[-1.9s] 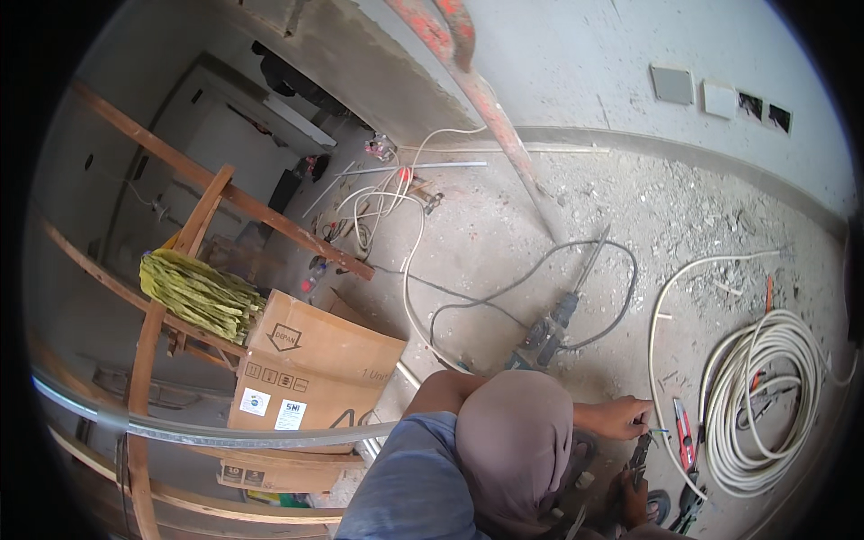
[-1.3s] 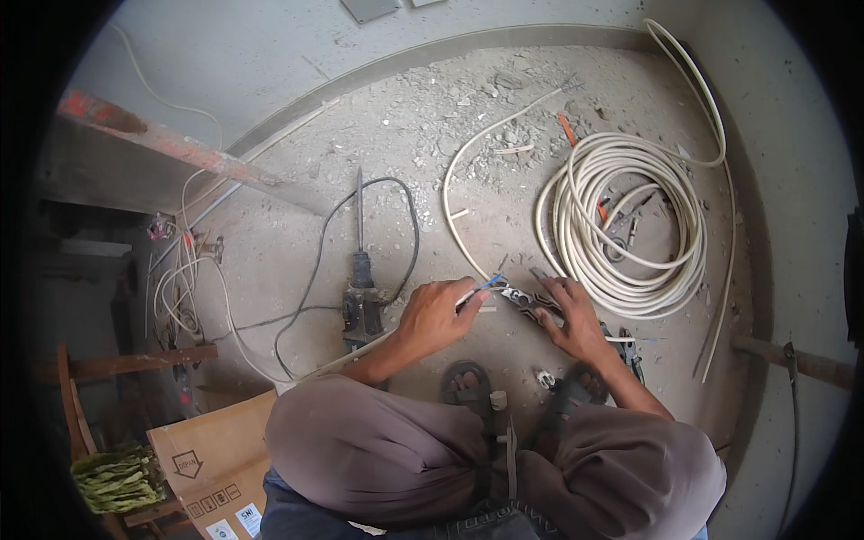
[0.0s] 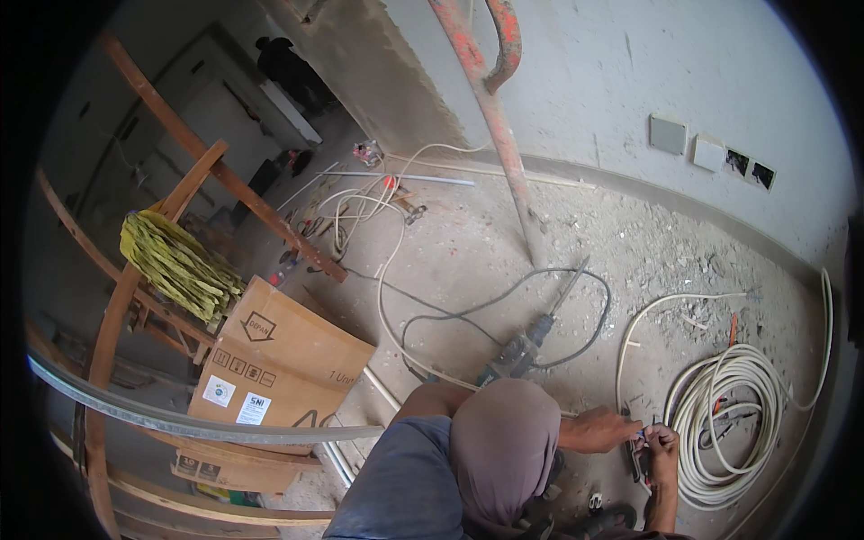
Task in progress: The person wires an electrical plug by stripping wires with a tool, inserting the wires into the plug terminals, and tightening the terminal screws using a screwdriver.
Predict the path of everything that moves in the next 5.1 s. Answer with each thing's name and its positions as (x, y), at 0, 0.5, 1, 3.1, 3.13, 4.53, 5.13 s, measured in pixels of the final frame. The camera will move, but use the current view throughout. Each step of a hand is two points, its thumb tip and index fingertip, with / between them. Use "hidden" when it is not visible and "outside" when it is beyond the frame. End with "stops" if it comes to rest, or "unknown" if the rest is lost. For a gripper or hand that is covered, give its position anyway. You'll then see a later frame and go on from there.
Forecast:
white cable with exposed wire ends: (632, 431) (633, 449) (606, 398) (603, 417) stops
black and grey wire stripper pliers: (636, 456) (636, 456) (636, 456) (638, 435) (641, 434) (630, 435) (626, 433)
left hand: (628, 438)/(630, 429) (622, 456)/(625, 449) (614, 400)/(613, 398) (616, 421)/(614, 416) stops
right hand: (649, 426)/(641, 437) (641, 454)/(640, 446) (674, 459)/(676, 461) (631, 457)/(621, 454) (629, 454)/(621, 452) (613, 457)/(609, 452) (607, 453)/(616, 444)

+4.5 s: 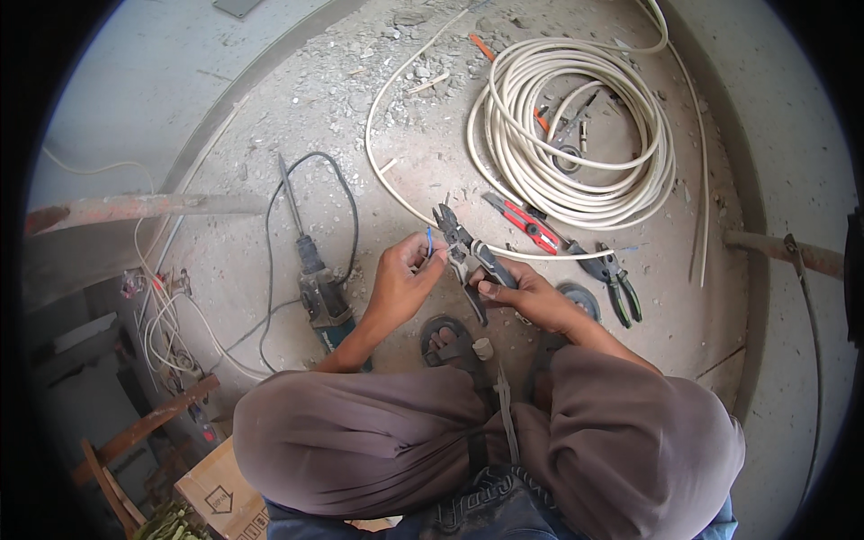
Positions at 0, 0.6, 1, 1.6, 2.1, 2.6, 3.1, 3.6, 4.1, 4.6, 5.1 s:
white cable with exposed wire ends: (425, 259) (423, 264) (423, 264) (396, 222) (408, 248) (413, 287) (411, 298) (415, 273) (399, 234) (415, 243) (408, 255)
black and grey wire stripper pliers: (467, 252) (459, 256) (453, 252) (439, 174) (479, 198) (456, 237) (446, 253) (430, 254) (410, 212) (469, 175) (483, 221)
left hand: (444, 252)/(442, 250) (439, 254)/(439, 253) (455, 261)/(440, 251) (418, 202)/(403, 223) (412, 223)/(430, 222) (427, 261)/(449, 261) (429, 266)/(452, 274) (434, 272)/(435, 271) (429, 225)/(410, 226) (432, 231)/(420, 234) (427, 241)/(419, 246)
right hand: (478, 285)/(473, 281) (468, 289)/(470, 268) (468, 277)/(475, 263) (443, 196)/(458, 202) (481, 220)/(487, 232) (471, 271)/(457, 262) (468, 286)/(454, 270) (466, 272)/(461, 254) (435, 232)/(443, 229) (464, 194)/(469, 211) (481, 243)/(487, 255)

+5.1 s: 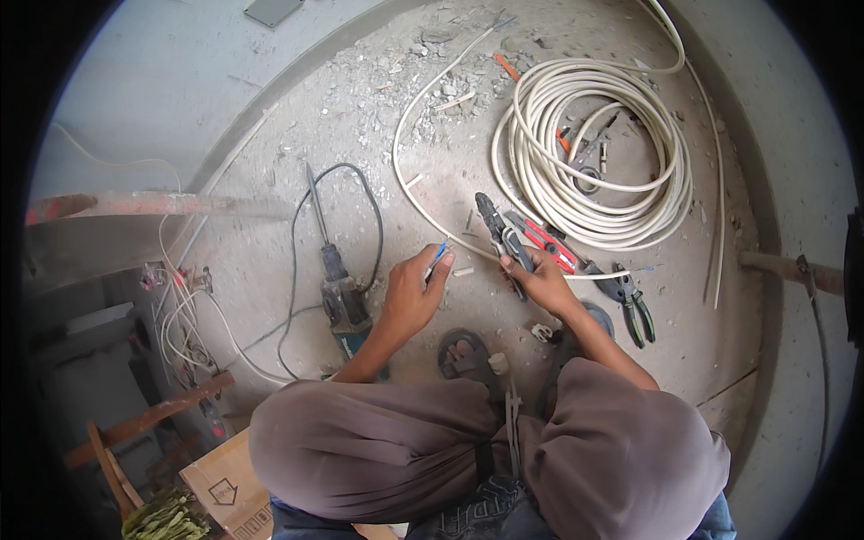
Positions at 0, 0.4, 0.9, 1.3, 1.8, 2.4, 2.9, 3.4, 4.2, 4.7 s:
white cable with exposed wire ends: (431, 269) (443, 279) (439, 285) (438, 299) (434, 312) (427, 316) (421, 323) (418, 322) (424, 258) (431, 275)
black and grey wire stripper pliers: (504, 239) (486, 256) (476, 266) (477, 272) (472, 286) (462, 290) (455, 294) (450, 295) (436, 240) (515, 236)
left hand: (449, 256)/(441, 260) (448, 277)/(461, 277) (452, 285)/(450, 285) (444, 278)/(456, 301) (443, 286)/(459, 309) (437, 290)/(451, 313) (435, 293)/(444, 317) (433, 294)/(441, 314) (456, 251)/(429, 266) (447, 259)/(444, 259)
right hand: (501, 260)/(506, 271) (493, 282)/(488, 275) (485, 294)/(473, 282) (486, 300)/(478, 292) (483, 312)/(472, 298) (473, 319)/(463, 302) (468, 323)/(465, 311) (463, 324)/(459, 310) (454, 254)/(463, 251) (516, 258)/(518, 262)

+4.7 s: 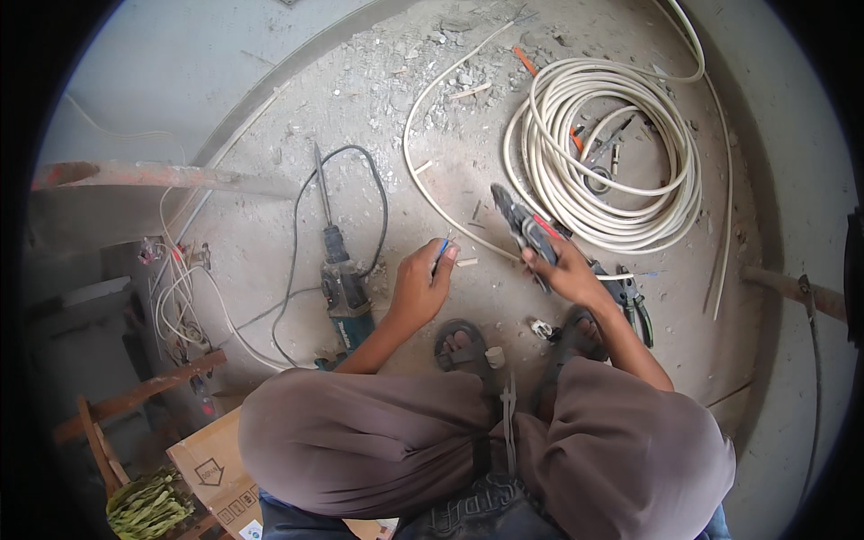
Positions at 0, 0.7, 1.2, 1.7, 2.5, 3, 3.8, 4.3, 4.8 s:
white cable with exposed wire ends: (437, 262) (458, 280) (460, 284) (465, 293) (453, 298) (454, 301) (459, 272) (462, 279) (480, 296)
black and grey wire stripper pliers: (524, 229) (508, 289) (505, 293) (517, 304) (514, 298) (512, 300) (526, 264) (512, 262) (512, 262)
white plug cover: (495, 356) (495, 356) (495, 356) (495, 356) (495, 356) (495, 356) (495, 356) (507, 332) (529, 277)
left hand: (455, 247)/(452, 247) (477, 274)/(477, 267) (480, 280)/(480, 274) (482, 290)/(481, 288) (476, 293)/(477, 280) (478, 296)/(476, 282) (465, 276)/(469, 261) (459, 284)/(472, 263) (483, 297)/(494, 291)
right hand: (524, 252)/(525, 257) (530, 317)/(532, 303) (533, 319)/(538, 309) (527, 326)/(533, 322) (525, 320)/(519, 292) (524, 322)/(517, 293) (556, 279)/(554, 251) (505, 342)/(503, 336) (545, 255)/(515, 265)

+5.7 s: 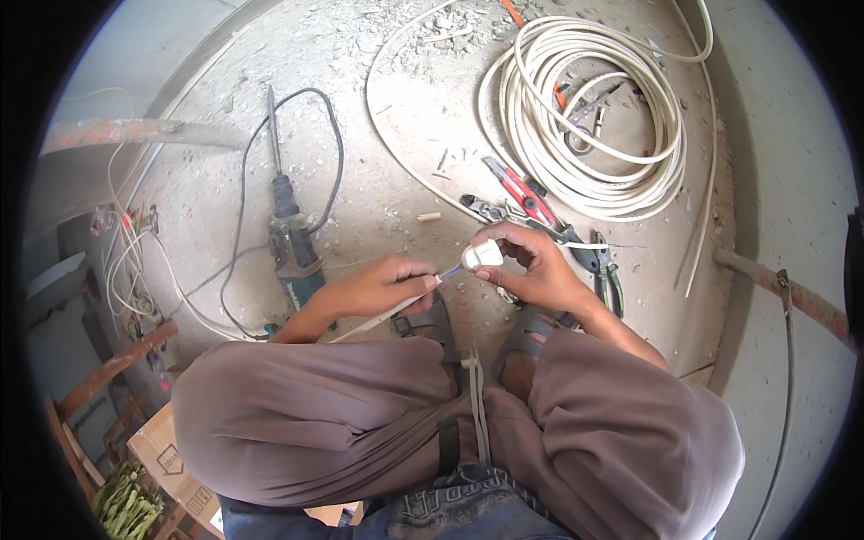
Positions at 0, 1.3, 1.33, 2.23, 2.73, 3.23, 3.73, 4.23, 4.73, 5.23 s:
white cable with exposed wire ends: (432, 282) (444, 321) (444, 319) (445, 323) (450, 333) (450, 328) (444, 349) (445, 331) (443, 328) (443, 336)
white plug cover: (482, 255) (464, 312) (464, 311) (470, 319) (474, 327) (471, 327) (479, 346) (473, 327) (477, 318) (475, 333)
left hand: (436, 277)/(447, 286) (442, 326)/(447, 333) (441, 326)/(445, 331) (441, 328)/(444, 329) (445, 340)/(444, 337) (443, 333)/(436, 329) (433, 356)/(421, 359) (432, 343)/(417, 344) stops
right hand: (479, 275)/(473, 244) (468, 331)/(460, 300) (467, 328)/(461, 298) (477, 339)/(462, 301) (474, 352)/(464, 321) (469, 315)/(467, 346) (476, 368)/(469, 344) (481, 347)/(464, 311) (476, 349)/(473, 324) (473, 321)/(469, 350)

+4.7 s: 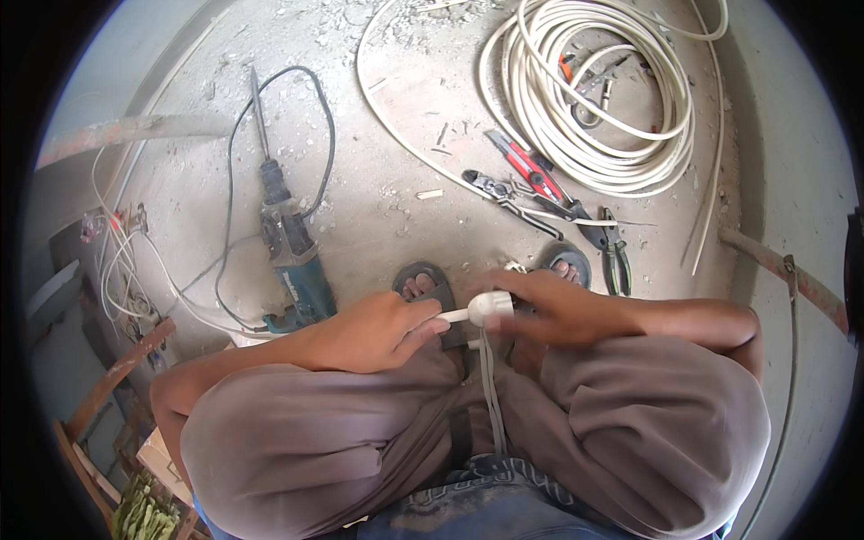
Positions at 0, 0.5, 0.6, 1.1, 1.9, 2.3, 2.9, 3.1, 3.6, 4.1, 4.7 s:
white cable with exposed wire ends: (452, 316) (452, 324) (458, 319) (449, 333) (450, 322) (446, 315) (448, 326) (443, 325) (447, 321) (432, 310) (433, 304)
white plug cover: (490, 308) (489, 323) (496, 311) (486, 335) (489, 320) (484, 310) (485, 327) (481, 325) (484, 317) (468, 309) (480, 308)
left hand: (442, 332)/(420, 329) (443, 339)/(419, 331) (447, 336)/(427, 332) (442, 348)/(418, 334) (445, 336)/(421, 328) (444, 333)/(419, 324) (443, 341)/(420, 332) (441, 337)/(415, 327) (443, 339)/(422, 329) (433, 324)/(414, 325) (425, 320)/(410, 308)
right hand: (489, 340)/(483, 311) (486, 310)/(480, 338) (492, 331)/(483, 310) (488, 340)/(472, 353) (495, 338)/(482, 307) (486, 328)/(475, 306) (491, 349)/(475, 316) (490, 327)/(478, 332) (487, 342)/(480, 316) (493, 315)/(470, 282) (475, 323)/(461, 306)

